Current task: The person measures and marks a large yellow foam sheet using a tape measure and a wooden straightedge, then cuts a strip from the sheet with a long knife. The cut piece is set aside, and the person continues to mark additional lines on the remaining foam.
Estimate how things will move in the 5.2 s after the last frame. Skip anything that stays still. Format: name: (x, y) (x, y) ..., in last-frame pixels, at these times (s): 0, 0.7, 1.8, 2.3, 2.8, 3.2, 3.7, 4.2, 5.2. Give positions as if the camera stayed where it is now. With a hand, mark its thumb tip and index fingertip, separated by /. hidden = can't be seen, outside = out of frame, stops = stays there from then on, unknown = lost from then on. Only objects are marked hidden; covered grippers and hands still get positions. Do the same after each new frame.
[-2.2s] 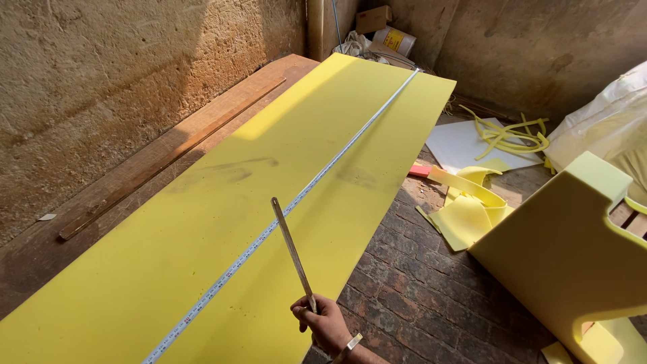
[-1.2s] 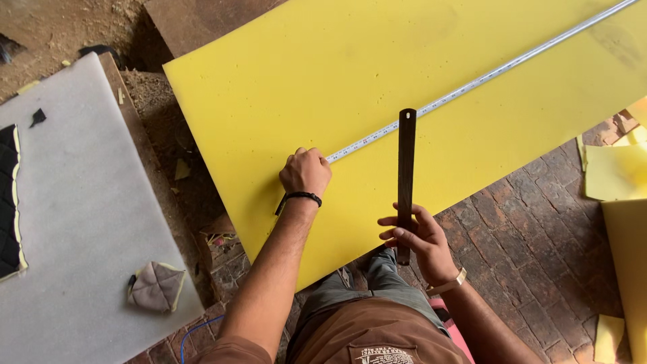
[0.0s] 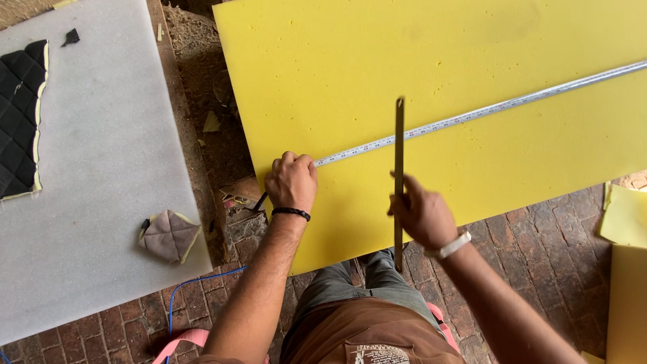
tape measure: (301, 167) (304, 167) (304, 161) (314, 151) (302, 119) (287, 84) (270, 71) stops
long flat metal blade: (399, 184) (381, 220) (379, 219) (471, 147) (501, 57) (479, 22) (413, 47) (340, 116) (338, 107)
left hand: (312, 166)/(306, 164) (312, 166)/(306, 167) (314, 165)/(309, 164) (317, 146)/(318, 148) (317, 107)/(314, 111) (304, 66)/(300, 72) (276, 56)/(278, 59) (275, 65)/(272, 64) (276, 65)/(273, 63)
right hand: (394, 193)/(395, 171) (380, 228)/(378, 198) (390, 231)/(384, 209) (461, 132)/(464, 132) (490, 42)/(499, 45) (471, 6)/(478, 11) (410, 28)/(404, 38) (336, 108)/(336, 74) (337, 99)/(331, 72)

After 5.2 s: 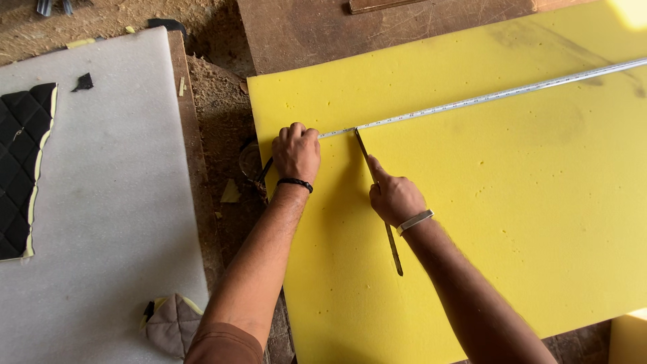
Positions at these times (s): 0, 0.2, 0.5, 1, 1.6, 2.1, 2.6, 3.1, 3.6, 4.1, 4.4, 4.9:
tape measure: (305, 139) (309, 142) (310, 138) (361, 142) (486, 176) (484, 190) (493, 167) (485, 141) stops
long flat metal blade: (380, 198) (384, 204) (384, 201) (472, 215) (543, 228) (574, 225) (549, 194) (512, 164) (506, 176) (532, 130) (516, 181) (453, 289)
long wooden straightedge: (382, 3) (382, 3) (382, 3) (382, 3) (382, 3) (382, 3) (382, 3) (382, 3) outside outside outside (568, 363)
left hand: (316, 142)/(313, 140) (316, 140)/(313, 139) (318, 141)/(316, 137) (360, 143)/(359, 142) (456, 164)/(456, 164) (454, 180)/(455, 182) (496, 159)/(477, 135) (408, 47)/(398, 29) (394, 20)/outside (420, 86)/(406, 77) (405, 272)/(394, 258) outside
right hand: (381, 191)/(376, 161) (378, 189)/(374, 157) (381, 192)/(377, 160) (474, 198)/(469, 187) (545, 225)/(529, 208) (576, 212)/(555, 199) (537, 211)/(533, 193) (512, 192)/(522, 187) (506, 201)/(516, 198) (529, 161)/(531, 160) (504, 203)/(484, 189) (434, 318)/(426, 293)

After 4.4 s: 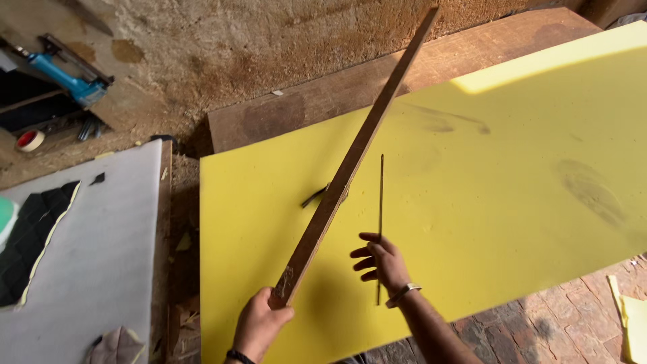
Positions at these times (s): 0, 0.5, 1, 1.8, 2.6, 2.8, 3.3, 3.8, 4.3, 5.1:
long flat metal blade: (380, 230) (344, 330) (326, 362) outside outside outside outside (337, 335) (310, 239) (278, 170)
long wooden straightedge: (359, 150) (305, 261) (285, 267) (285, 273) (294, 304) (294, 304) (286, 278) (292, 276) (291, 262) (277, 221)
left hand: (290, 311)/(287, 302) outside (283, 304)/(273, 282) (304, 277)/(286, 244) (304, 274)/(287, 242) (303, 273)/(286, 241) (301, 275)/(284, 242) (304, 275)/(288, 243) (300, 299)/(285, 237) (301, 303)/(288, 237)
right hand: (372, 248)/(363, 240) (326, 359)/(326, 339) outside outside outside outside outside outside/(347, 358) (314, 270)/(317, 257) (282, 182)/(285, 170)

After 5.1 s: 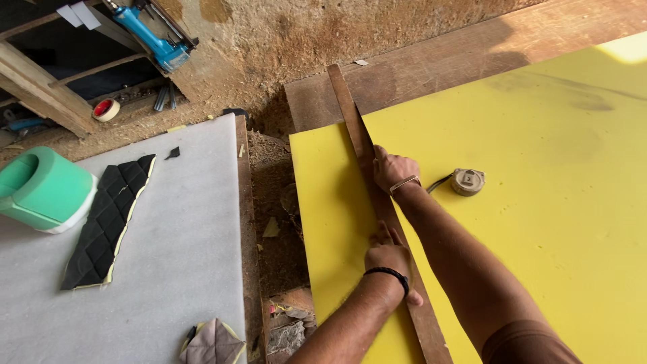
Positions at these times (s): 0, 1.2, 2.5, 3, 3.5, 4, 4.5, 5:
long flat metal blade: (372, 147) (414, 279) outside outside (470, 351) (492, 344) (498, 348) (495, 342)
long wooden straightedge: (382, 207) (396, 252) (402, 301) (410, 308) (463, 278) (491, 278) (502, 284) (491, 271)
yellow rectangular foam strip: hidden hidden hidden hidden (344, 246) (332, 251) (307, 259) (283, 240)
left hand: (414, 309)/(393, 227) (394, 279)/(384, 213) (400, 285)/(378, 219) (349, 307)/(317, 273) (322, 315)/(318, 307) (301, 310)/(295, 300) (260, 306)/(253, 292) (227, 274)/(223, 267)
right hand: (378, 161)/(379, 148) (418, 294)/(414, 268) outside outside outside outside outside outside

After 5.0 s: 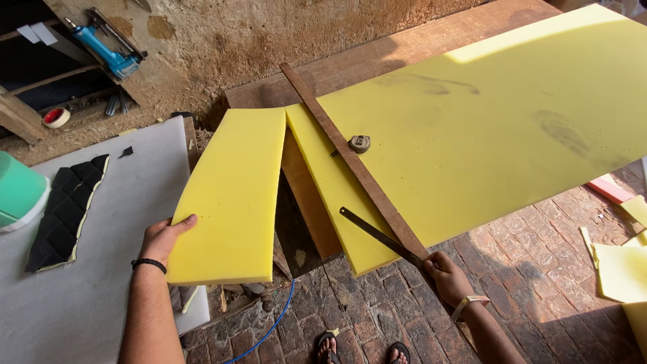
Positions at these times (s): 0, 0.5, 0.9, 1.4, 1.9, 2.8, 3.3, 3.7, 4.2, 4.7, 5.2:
long flat metal blade: (388, 243) (389, 231) (405, 216) (432, 221) outside outside outside (392, 294) (286, 195) (254, 215) (248, 237)
long wooden straightedge: (376, 195) (371, 189) (365, 186) (378, 231) (378, 231) (378, 231) (345, 198) (287, 239) (240, 258) (193, 261) (196, 261)
yellow rectangular foam strip: (233, 192) (209, 181) (135, 194) (335, 154) (573, 290) outside outside hidden hidden hidden hidden
left hand: (194, 218)/(190, 220) (164, 205)/(160, 208) (104, 219)/(104, 223) (275, 201)/(281, 194) (482, 281)/(482, 278) (533, 333)/(532, 330) (372, 297)/(358, 250) (299, 333)/(294, 323) outside (196, 273)/(196, 254) (219, 262)/(220, 261)
right hand: (428, 262)/(427, 266) (422, 250)/(423, 253) (423, 242)/(425, 244) (399, 261)/(402, 251) outside outside outside (381, 347)/(370, 341) (260, 227)/(242, 223) (229, 253)/(219, 255) (232, 271)/(230, 264)

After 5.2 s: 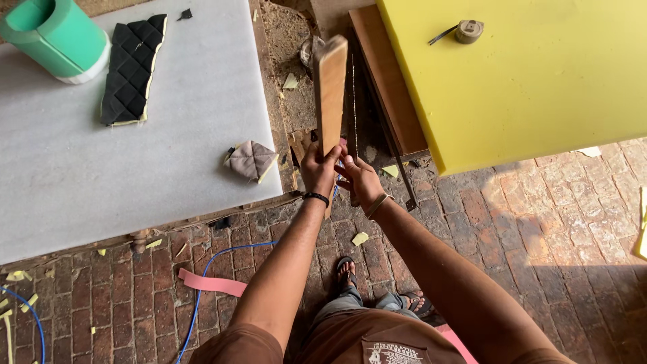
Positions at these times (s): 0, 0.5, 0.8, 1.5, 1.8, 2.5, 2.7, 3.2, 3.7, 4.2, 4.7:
tape measure: (469, 31) (469, 31) (469, 31) (469, 31) (469, 31) (462, 50) (456, 66) (363, 113) (296, 121) (312, 102) (312, 102)
long flat metal blade: (355, 126) (369, 140) (378, 149) hidden hidden hidden hidden hidden (400, 202) (400, 202) hidden
long wooden straightedge: (329, 136) (301, 121) (286, 121) (281, 126) stops
left hand: (338, 144)/(334, 144) (312, 124)/(305, 126) (301, 139)/(281, 134) (358, 169)/(350, 161) (388, 109)/(381, 99) (461, 66)/(448, 47) (452, 82)/(439, 65) (372, 119)/(346, 112) (310, 131)/(305, 118) (339, 113)/(327, 102) (540, 124)/(529, 105)
right hand: (349, 157)/(339, 150) (368, 166)/(359, 165) (377, 176)/(387, 166) (408, 162)/(402, 160) (493, 127)/(486, 124) (536, 124)/(524, 126) (537, 123)/(525, 128) (533, 120)/(529, 122) (539, 122)/(538, 125) (532, 124)/(535, 126) (582, 132)/(586, 120)

